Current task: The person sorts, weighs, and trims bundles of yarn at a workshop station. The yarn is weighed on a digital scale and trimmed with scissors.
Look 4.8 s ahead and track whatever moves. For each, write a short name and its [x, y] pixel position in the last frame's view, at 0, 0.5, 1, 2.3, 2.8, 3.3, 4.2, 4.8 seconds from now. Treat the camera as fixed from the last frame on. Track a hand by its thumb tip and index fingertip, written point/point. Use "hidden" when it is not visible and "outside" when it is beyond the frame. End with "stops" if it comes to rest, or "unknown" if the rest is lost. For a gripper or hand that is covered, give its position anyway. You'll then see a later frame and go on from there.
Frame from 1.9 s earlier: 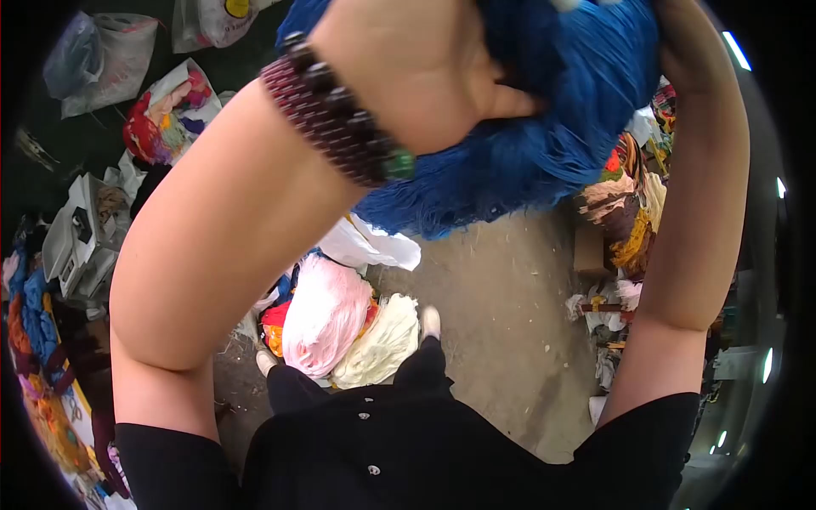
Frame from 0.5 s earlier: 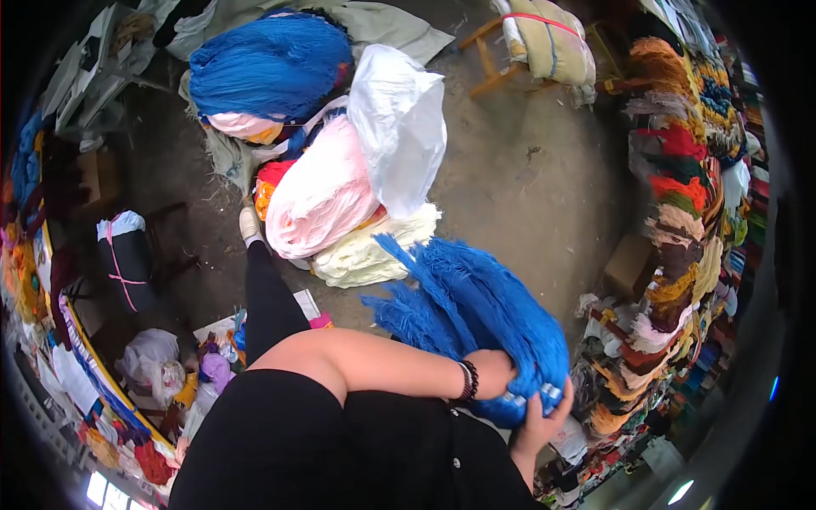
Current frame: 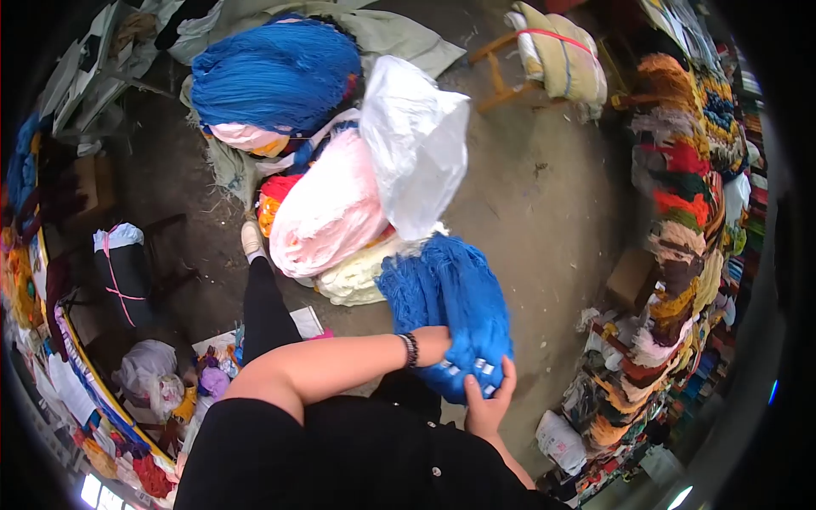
blue yarn bundle: [456, 306] [312, 206] [311, 198] [318, 210] stops
white woven sack: [413, 143] [413, 143] [396, 136] [421, 143] [421, 122] [426, 111] [422, 101] [422, 101]
golden yellow yarn skein: hidden hidden hidden [426, 78] [401, 102] [415, 103] [349, 225] [279, 377]
left hand: [451, 352]/[457, 349] [226, 246]/[226, 242] [308, 198]/[283, 175] [350, 76]/[347, 68] [360, 44]/[362, 57] [361, 48]/[359, 49] [344, 274]/[309, 176] [143, 415]/[119, 341]
right hand: [467, 379]/[501, 357] [281, 233]/[289, 208] [376, 183]/[389, 177] [505, 83]/[509, 83] [409, 132]/[415, 118] [419, 110]/[419, 107] [390, 264]/[414, 190] [471, 446]/[339, 310]

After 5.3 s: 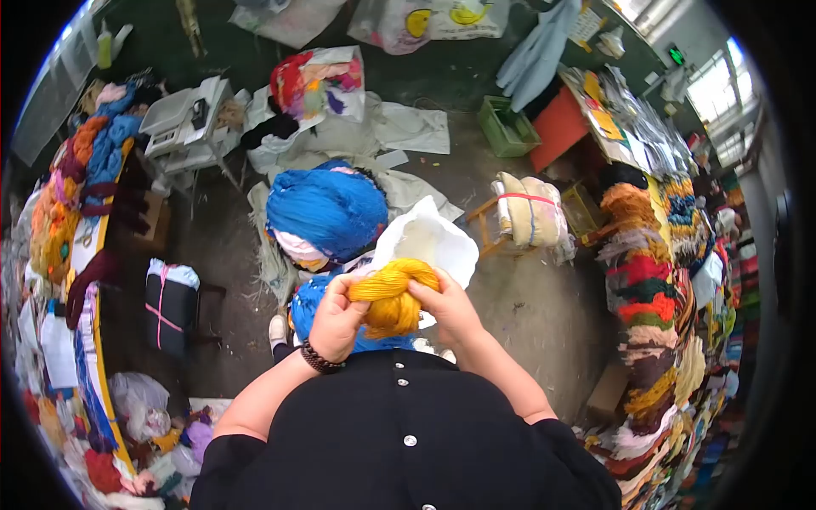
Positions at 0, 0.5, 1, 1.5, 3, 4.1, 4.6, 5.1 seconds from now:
white woven sack: [427, 245] [427, 245] [427, 245] [427, 245] [437, 223] [390, 220] [393, 222] [382, 225]
golden yellow yarn skein: [393, 293] [355, 292] [348, 305] [308, 305] hidden hidden hidden hidden
left hand: [366, 296]/[364, 281] [311, 304]/[317, 277] [328, 307]/[314, 281] [259, 287]/[252, 274] [384, 231]/[386, 233] [361, 233]/[363, 233] stops
right hand: [409, 286]/[408, 270] [361, 295]/[351, 276] [361, 299]/[356, 294] [356, 290]/[362, 261] [406, 282]/[412, 290] [412, 247]/[417, 245] [409, 264]/[411, 259] [405, 243]/[406, 234]

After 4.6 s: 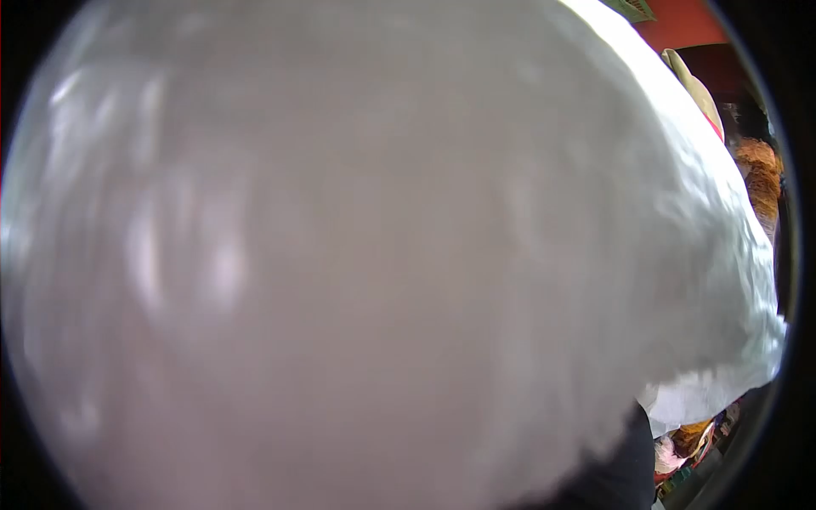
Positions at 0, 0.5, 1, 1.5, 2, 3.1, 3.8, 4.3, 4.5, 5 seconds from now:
white woven sack: [395, 242] [351, 220] [450, 192] [466, 282] [578, 346] hidden [545, 366] [673, 340] hidden hidden
cream yarn bundle: hidden hidden hidden [469, 228] [574, 478] hidden hidden hidden hidden hidden
blue yarn bundle: hidden hidden hidden [459, 150] [459, 150] [459, 150] [459, 150] [464, 238] [679, 177] hidden
left hand: [185, 337]/[220, 297] [169, 308]/[214, 273] [86, 180]/[158, 130] [104, 286]/[168, 252] outside unknown
right hand: [453, 209]/[457, 192] [442, 155]/[443, 134] [435, 172]/[421, 147] [479, 290]/[466, 266] outside/[601, 476] unknown

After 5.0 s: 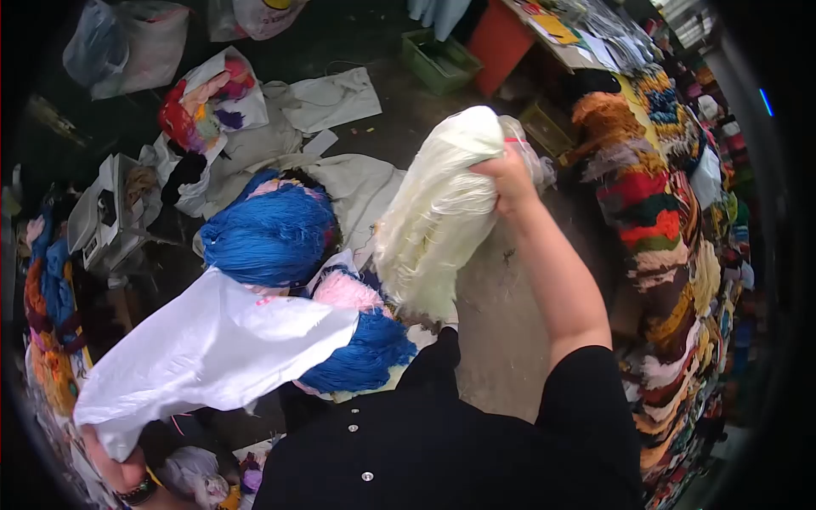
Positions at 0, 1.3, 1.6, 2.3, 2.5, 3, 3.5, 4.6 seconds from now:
white woven sack: [217, 351] [180, 439] [150, 494] outside outside outside [346, 381] [428, 377]
cream yarn bundle: [440, 210] [307, 217] stops
left hand: [82, 414]/[91, 394] [138, 446]/[145, 425] outside unknown
right hand: [474, 165]/[470, 137] [218, 376]/[224, 366] [205, 369]/[207, 357] [295, 283]/[298, 265] [313, 298]/[313, 278] [307, 317]/[304, 292] [343, 242]/[328, 221] [329, 354]/[315, 334]

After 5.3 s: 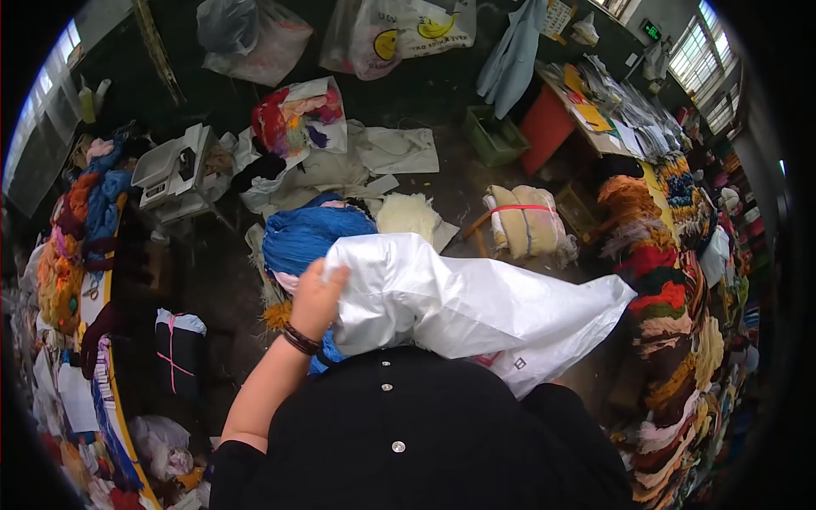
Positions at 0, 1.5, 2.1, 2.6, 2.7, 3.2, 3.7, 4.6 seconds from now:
white woven sack: [465, 306] [284, 296] [211, 398] [223, 431] [229, 440] [246, 463] [194, 404] [329, 201]
blue yarn bundle: hidden [499, 178] [510, 148] [447, 220] [433, 221] [297, 238] [279, 252] [279, 252]
left hand: [341, 270]/[345, 270] [136, 390]/[145, 378] [134, 465]/[138, 467] [174, 506]/outside outside outside [140, 429]/[146, 420] [279, 322]/[269, 323]
right hand: [394, 274]/[382, 266] [605, 127]/[577, 110] [559, 77]/[535, 69] [482, 165]/[477, 160] [451, 173]/[451, 169] [276, 218]/[293, 213] [338, 324]/[341, 314] [386, 167]/[356, 172]

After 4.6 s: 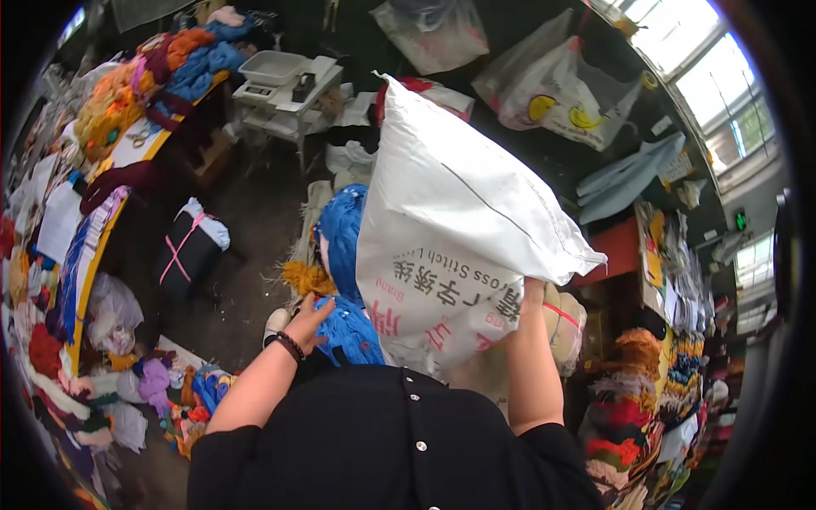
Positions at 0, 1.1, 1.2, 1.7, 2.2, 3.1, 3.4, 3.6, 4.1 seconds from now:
white woven sack: [453, 229] [295, 319] [299, 340] [186, 278] [140, 256] [268, 171] [286, 159] stops
left hand: [339, 305]/[319, 295] [263, 347]/[212, 314] [275, 362]/[241, 322] [166, 294]/[165, 291] [125, 255]/[141, 240] [192, 265]/[198, 272] [197, 253]/[201, 260] [192, 259]/[196, 267] [161, 263]/[166, 269]
right hand: [534, 246]/[508, 232] [327, 344]/[304, 323] [316, 346]/[296, 328] [159, 274]/[159, 245] [124, 252]/[139, 242] [262, 174]/[266, 168] [268, 158]/[288, 153] [278, 185]/[289, 187] [312, 272]/[327, 281]

